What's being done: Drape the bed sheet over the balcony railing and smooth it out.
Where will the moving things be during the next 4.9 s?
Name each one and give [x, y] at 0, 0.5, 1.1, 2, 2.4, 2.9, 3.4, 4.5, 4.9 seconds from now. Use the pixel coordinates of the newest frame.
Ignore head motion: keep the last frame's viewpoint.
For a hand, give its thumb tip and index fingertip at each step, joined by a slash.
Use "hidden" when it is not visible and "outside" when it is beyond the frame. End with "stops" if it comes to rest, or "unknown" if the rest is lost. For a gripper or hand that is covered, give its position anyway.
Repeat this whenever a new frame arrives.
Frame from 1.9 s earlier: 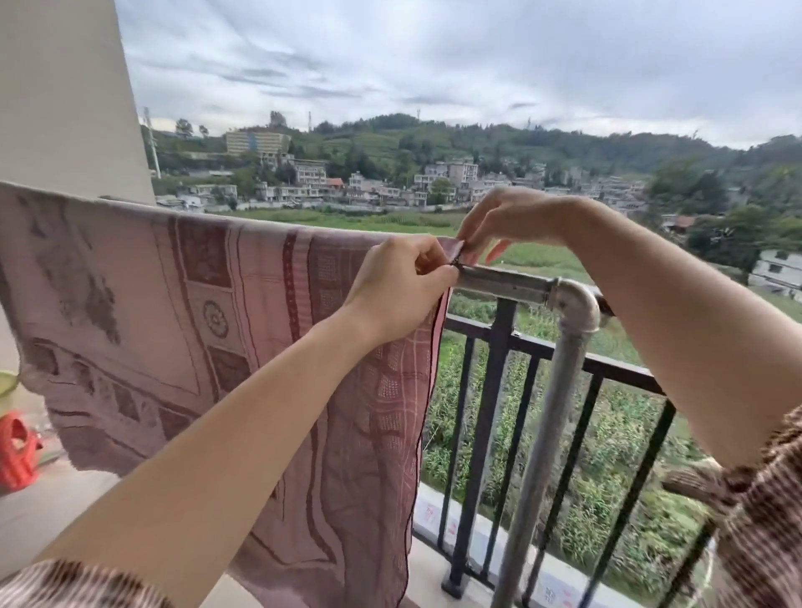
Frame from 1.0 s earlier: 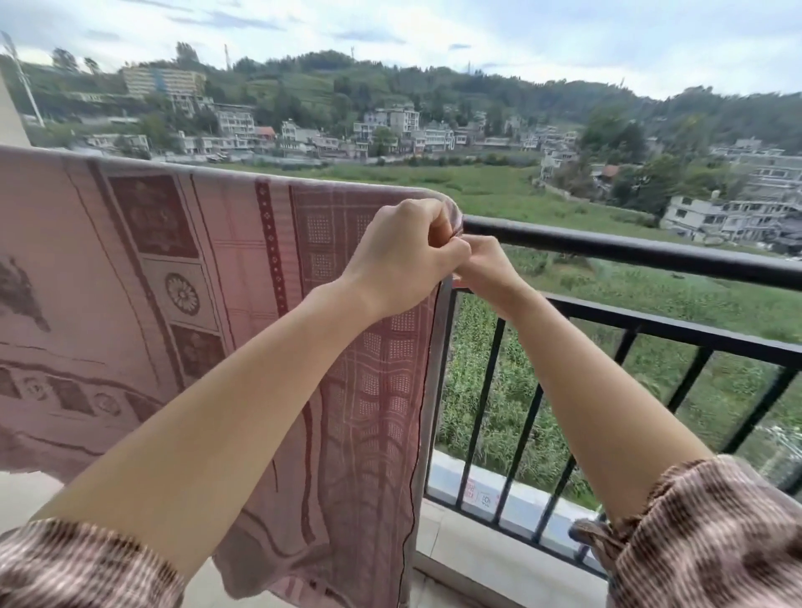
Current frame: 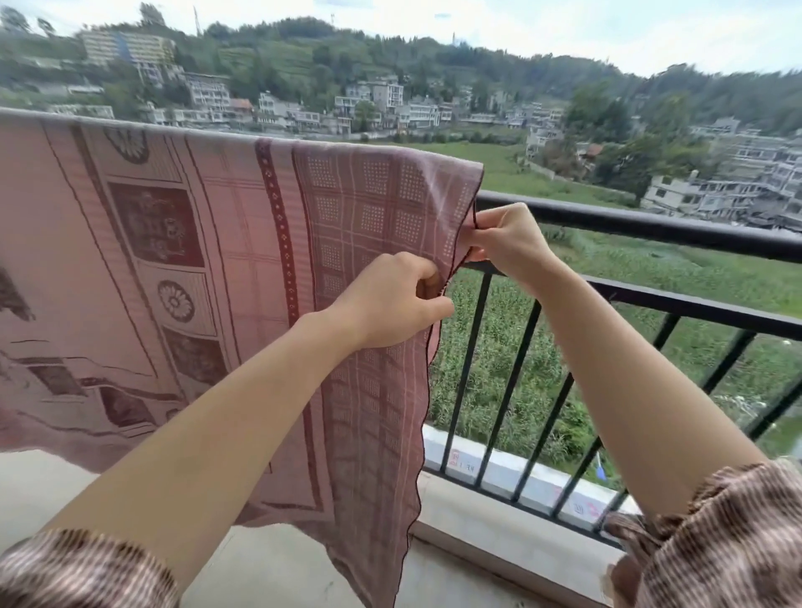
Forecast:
pink patterned bed sheet: [226, 301] [242, 299] [240, 309] [240, 309] [240, 309] [240, 309] outside outside outside
left hand: [448, 298]/[423, 308] [454, 256]/[425, 274] [410, 224]/[413, 224] outside outside outside outside outside outside
right hand: [449, 234]/[447, 241] [459, 276]/[471, 296] [513, 194]/[500, 178] outside outside outside outside outside outside

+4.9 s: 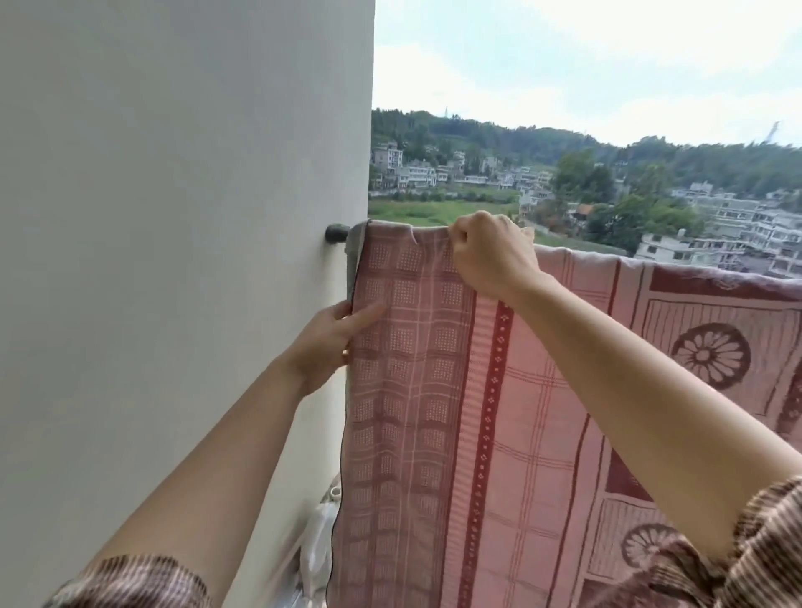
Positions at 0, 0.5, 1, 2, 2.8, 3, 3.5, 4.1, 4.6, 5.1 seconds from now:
pink patterned bed sheet: [551, 420] [540, 405] [533, 420] [514, 383] [480, 399] [469, 400] [465, 384] outside stops
left hand: [385, 306]/[390, 306] [341, 207]/[340, 245] [343, 219]/[351, 247] [341, 241]/[360, 262] [344, 314]/[349, 315] [343, 370]/[351, 367] [328, 358]/[329, 353] [529, 253]/[527, 214] outside outside
right hand: [475, 239]/[465, 260] [442, 210]/[451, 217] [444, 217]/[449, 239] [411, 214]/[427, 234] [376, 205]/[384, 230] [361, 219]/[370, 231] [354, 209]/[355, 226] [613, 259]/[619, 239] outside outside

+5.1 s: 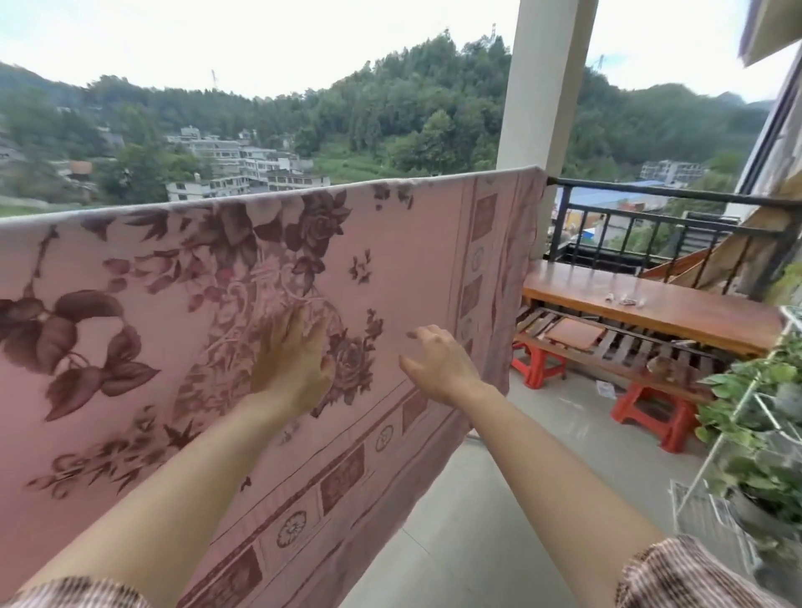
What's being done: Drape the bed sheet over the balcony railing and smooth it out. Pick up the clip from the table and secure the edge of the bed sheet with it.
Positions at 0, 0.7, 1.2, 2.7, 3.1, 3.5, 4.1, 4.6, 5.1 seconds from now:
white plastic clip: [609, 298] [609, 298] [609, 298] [609, 298] [609, 298] [609, 298] [611, 298] [589, 282] [547, 263]
left hand: [329, 343]/[324, 303] [512, 256]/[512, 238] [547, 191]/[547, 176] [559, 203]/[561, 194] [588, 262]/[585, 262] [611, 288]/[603, 287] [607, 295]/[594, 293] [582, 283]/[585, 286] [558, 254]/[555, 257]
right hand: [403, 352]/[410, 328] [542, 270]/[543, 264] [564, 210]/[561, 209] [560, 200]/[558, 207] [600, 256]/[604, 256] [628, 283]/[627, 284] [611, 292]/[614, 296] [588, 276]/[588, 280] [550, 257]/[549, 264]

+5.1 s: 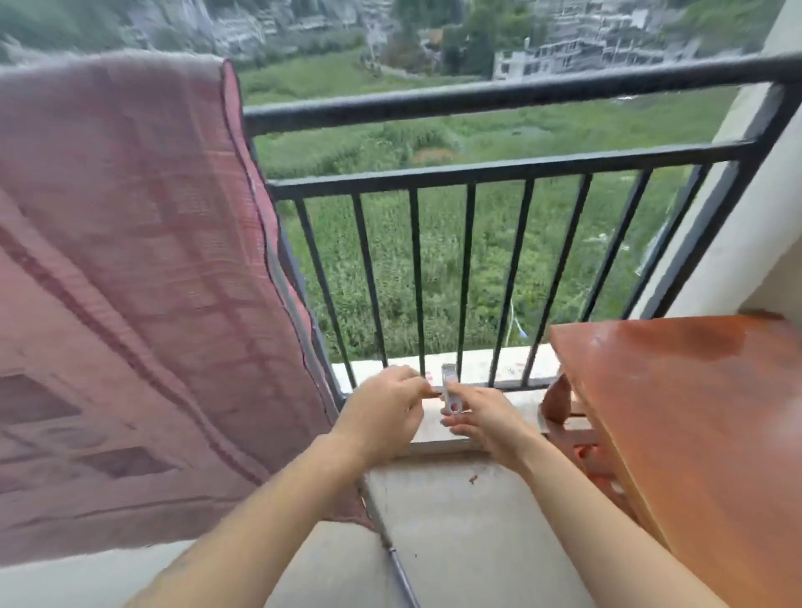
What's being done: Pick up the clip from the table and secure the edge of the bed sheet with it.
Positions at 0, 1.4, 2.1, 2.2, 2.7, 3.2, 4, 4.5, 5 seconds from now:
pink patterned bed sheet: [138, 313] [83, 280] [96, 273] [100, 274] [99, 271] [88, 280] [478, 520] stops
white plastic clip: [451, 389] [335, 302] [340, 323] [341, 324] [317, 316] stops
left hand: [415, 398]/[429, 396] [278, 269]/[281, 290] [284, 271]/[295, 285] [286, 271]/[298, 286] [295, 277]/[299, 290] [292, 278]/[303, 291] [516, 465]/[528, 449] outside/[737, 607] outside/[744, 599]
right hand: [445, 384]/[437, 398] [330, 293]/[321, 313] [332, 334]/[348, 343] [335, 339]/[357, 340] [313, 329]/[352, 322] [310, 325]/[336, 321] [565, 497]/[571, 483] outside outside

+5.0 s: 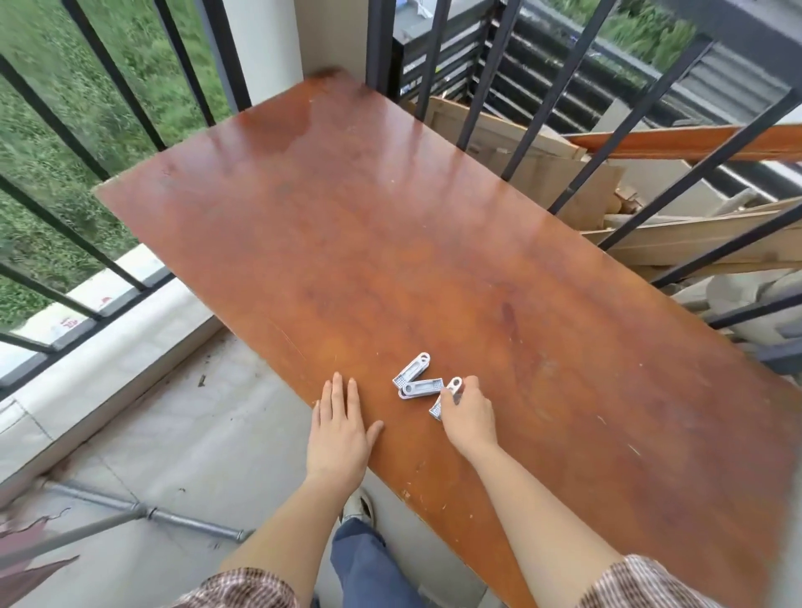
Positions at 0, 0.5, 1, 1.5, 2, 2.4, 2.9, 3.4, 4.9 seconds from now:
pink patterned bed sheet: [23, 562] [23, 562] [23, 562] hidden outside outside outside hidden hidden
white plastic clip: [445, 399] [400, 381] [59, 502] outside outside outside outside hidden outside
left hand: [381, 414]/[347, 375] [323, 430]/[302, 391] outside outside outside outside outside outside outside
right hand: [449, 390]/[456, 395] [397, 373]/[406, 368] [63, 498]/[61, 504] outside outside outside outside outside outside

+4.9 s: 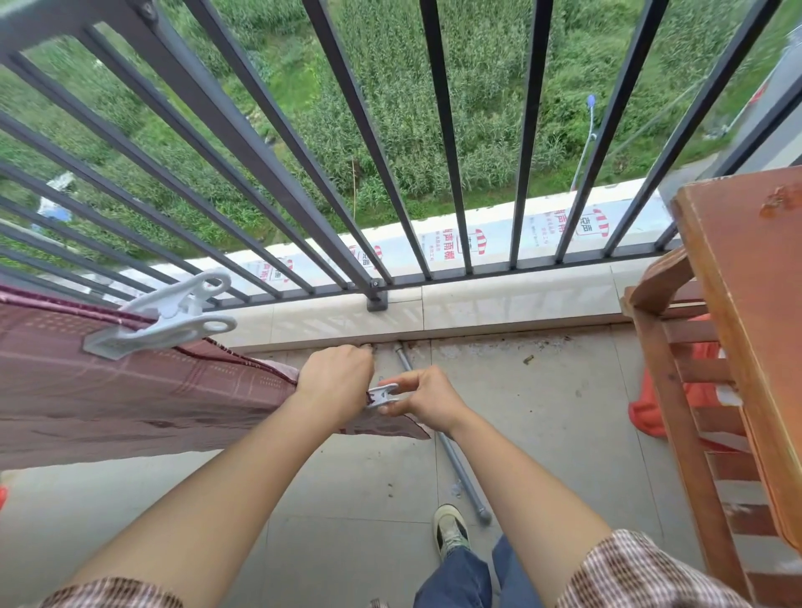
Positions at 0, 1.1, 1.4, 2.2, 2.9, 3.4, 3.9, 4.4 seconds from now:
pink patterned bed sheet: [119, 395] [178, 165] stops
white plastic clip: outside outside outside outside [298, 553] outside outside outside
left hand: [358, 378]/[363, 367] [772, 605]/[774, 564] outside outside [223, 570]/[240, 582] outside outside outside
right hand: [390, 419]/[383, 396] outside outside outside [301, 589]/[329, 595] outside outside outside

